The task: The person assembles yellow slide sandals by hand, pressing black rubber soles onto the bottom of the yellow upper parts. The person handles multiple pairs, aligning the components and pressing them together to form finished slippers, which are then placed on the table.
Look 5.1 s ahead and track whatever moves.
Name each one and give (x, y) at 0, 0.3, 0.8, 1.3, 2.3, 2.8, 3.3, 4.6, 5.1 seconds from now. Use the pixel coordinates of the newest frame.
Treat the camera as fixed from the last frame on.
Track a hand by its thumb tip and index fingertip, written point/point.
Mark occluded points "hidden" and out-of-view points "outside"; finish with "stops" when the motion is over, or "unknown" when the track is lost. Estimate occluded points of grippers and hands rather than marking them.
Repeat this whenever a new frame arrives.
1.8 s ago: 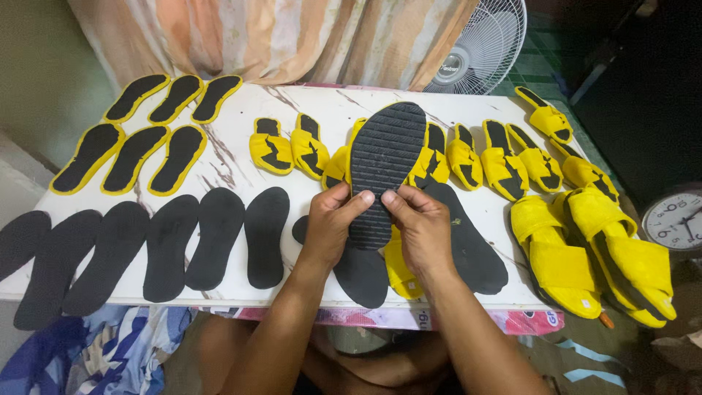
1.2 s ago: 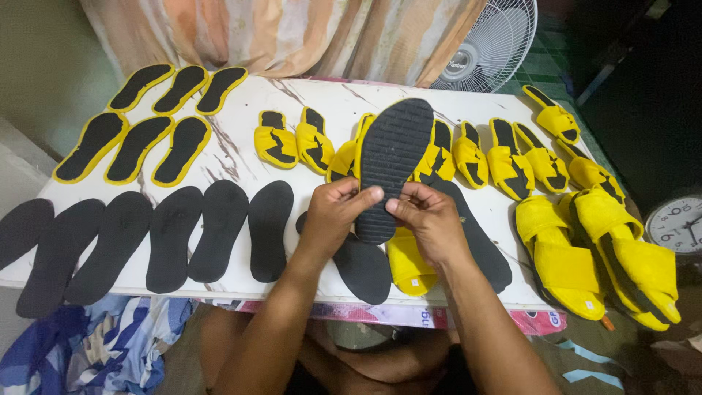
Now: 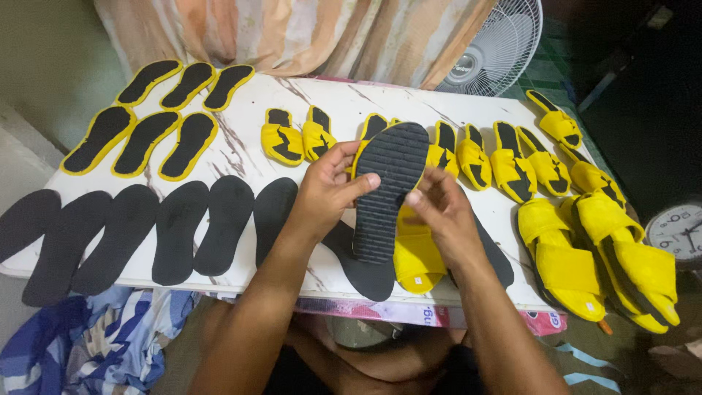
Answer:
yellow slide sandal with black sole: (386, 192) (393, 206) (388, 225) (399, 235) (391, 213) (403, 241) (404, 241) (418, 255) (417, 256)
left hand: (375, 179)/(375, 145) (395, 192)/(398, 171) (393, 201)/(391, 188) (416, 191)/(407, 196) (394, 199)/(403, 177) (397, 185)/(398, 177) (396, 187)/(398, 174) (379, 189)/(391, 193) (380, 191)/(391, 196)
right hand: (411, 199)/(419, 175) (403, 197)/(405, 175) (411, 198)/(410, 177) (432, 171)/(421, 176) (427, 195)/(448, 158) (415, 194)/(410, 182) (424, 193)/(421, 187) (426, 198)/(420, 192) (424, 199)/(419, 194)

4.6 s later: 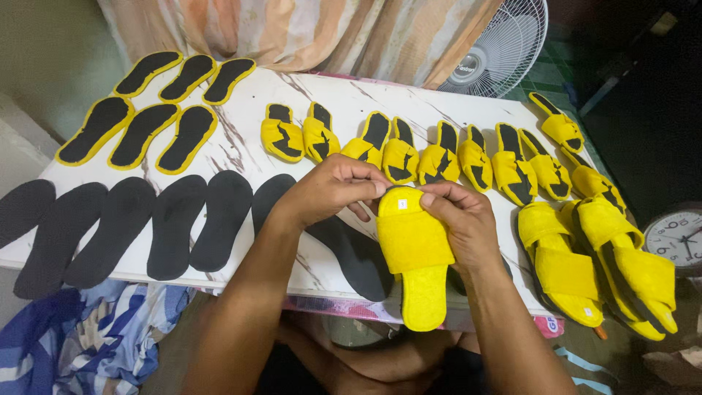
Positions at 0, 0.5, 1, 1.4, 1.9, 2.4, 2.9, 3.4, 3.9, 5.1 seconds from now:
yellow slide sandal with black sole: (418, 255) (417, 256) (416, 256) (409, 243) (406, 248) (409, 213) (402, 201) (400, 175) (384, 191) (341, 194)
left hand: (380, 188)/(392, 192) (381, 190)/(392, 195) (382, 194)/(385, 201) (382, 194)/(393, 187) (386, 178)/(402, 186) (398, 224)/(401, 201) (397, 209)/(398, 194) (393, 241)/(392, 225) (387, 196)/(387, 167) (331, 203)/(325, 164)
right hand: (427, 197)/(421, 191) (425, 198)/(420, 193) (419, 201)/(415, 196) (425, 189)/(422, 185) (424, 197)/(420, 195) (458, 183)/(430, 176) (414, 213)/(404, 206) (409, 231)/(403, 225) (386, 251)/(391, 243) (374, 236)/(381, 206)

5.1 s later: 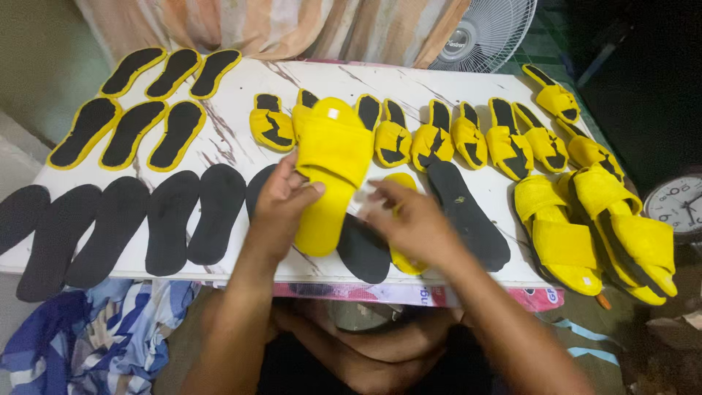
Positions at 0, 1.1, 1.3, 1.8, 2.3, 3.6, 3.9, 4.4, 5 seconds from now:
yellow slide sandal with black sole: (329, 176) (331, 233) (298, 219) stops
yellow slide sandal upper: (405, 219) (405, 219) (405, 219) (404, 223) (399, 181) (379, 201) (381, 204) (385, 176) (373, 210)
black rubber sole: (359, 244) (454, 183) (476, 184) (482, 197) (480, 196) (461, 228) (458, 228) (477, 204) (489, 225)
left hand: (320, 186)/(312, 146) (330, 213)/(307, 171) (389, 218)/(387, 201) (419, 229)/(398, 228) (395, 199)/(401, 171) (376, 211)/(382, 213) (374, 211)/(383, 212) (368, 195)/(377, 161) (369, 198)/(389, 166)
right hand: (367, 217)/(374, 186) (459, 182)/(446, 169) (482, 181)/(465, 176) (485, 189)/(464, 182) (488, 192)/(459, 177) (453, 238)/(462, 250) (455, 237)/(461, 247) (487, 205)/(482, 186) (504, 234)/(474, 187)

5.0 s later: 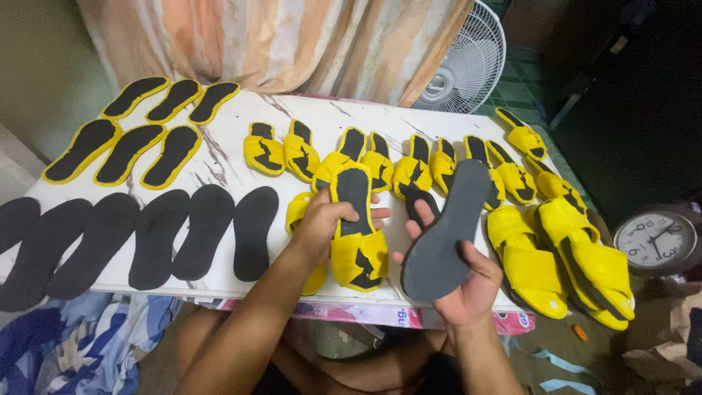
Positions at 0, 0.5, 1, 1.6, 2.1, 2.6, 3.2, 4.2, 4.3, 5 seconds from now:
yellow slide sandal upper: (355, 227) (356, 238) (357, 232) (355, 236) (355, 236) (355, 241) (360, 242) (410, 146) (401, 150) (371, 162)
black rubber sole: (450, 230) (453, 245) (427, 245) (379, 243) (379, 242) (381, 241) (385, 237) (414, 175) (409, 179) (382, 216)
left hand: (352, 215)/(370, 188) (317, 161)/(377, 165) (308, 158)/(374, 159) (341, 166)/(393, 168) (348, 169)/(400, 171) (350, 171)/(405, 178) (358, 175)/(401, 176) (364, 201)/(359, 159) (376, 217)/(365, 170) (378, 177)/(389, 164)
right hand: (469, 246)/(443, 206) (492, 264)/(439, 223) (436, 242)/(442, 209) (378, 264)/(393, 226) (378, 263)/(395, 226) (377, 262)/(397, 226) (380, 251)/(398, 217) (455, 160)/(475, 135) (442, 160)/(456, 136) (388, 192)/(389, 167)

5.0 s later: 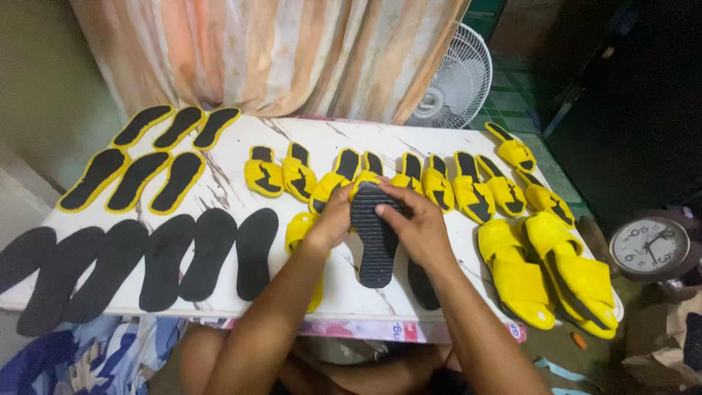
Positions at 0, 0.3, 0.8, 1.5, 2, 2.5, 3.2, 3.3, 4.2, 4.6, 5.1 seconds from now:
yellow slide sandal upper: (364, 184) (368, 186) (364, 201) (363, 196) (369, 187) (392, 204) (389, 206) (390, 207) (362, 178) (361, 165) (363, 170)
black rubber sole: (376, 234) (381, 230) (383, 225) (381, 223) (382, 224) (369, 222) (367, 224) (368, 224) (377, 216) (387, 181) (388, 185)
left hand: (372, 197)/(382, 185) (381, 193)/(391, 178) (346, 161)/(393, 168) (349, 163)/(395, 169) (384, 187)/(395, 175) (352, 163)/(378, 167) (355, 166)/(379, 173) (358, 168)/(378, 173) (373, 168)/(381, 164) (379, 191)/(384, 185) (383, 190)/(386, 193)
right hand: (380, 213)/(381, 189) (383, 214)/(402, 197) (393, 204)/(402, 188) (391, 205)/(401, 191) (392, 207)/(404, 195) (409, 208)/(404, 192) (388, 218)/(389, 200) (389, 218)/(389, 200) (397, 204)/(398, 199) (418, 167)/(412, 160) (401, 197)/(400, 199)

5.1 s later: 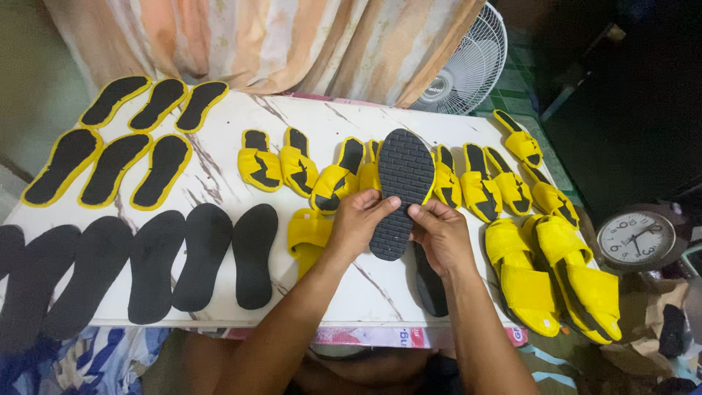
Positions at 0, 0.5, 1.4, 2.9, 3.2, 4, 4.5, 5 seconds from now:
yellow slide sandal upper: (373, 176) (372, 176) (385, 169) (396, 238) (401, 242) (399, 237) (400, 224) (399, 228)
black rubber sole: (400, 193) (400, 193) (409, 182) hidden (412, 193) (417, 186) (420, 182) (415, 188)
left hand: (396, 200)/(398, 201) (394, 196)/(391, 204) (391, 227)/(389, 222) (407, 204)/(401, 206) (411, 206)/(411, 203) (408, 223)/(410, 197) (399, 222)/(399, 206) (395, 228)/(391, 214)
right hand: (414, 207)/(413, 209) (414, 205)/(413, 214) (406, 229)/(412, 229) (433, 196)/(429, 204) (425, 204)/(423, 203) (435, 186)/(428, 196) (402, 215)/(416, 183) (400, 216)/(409, 195)

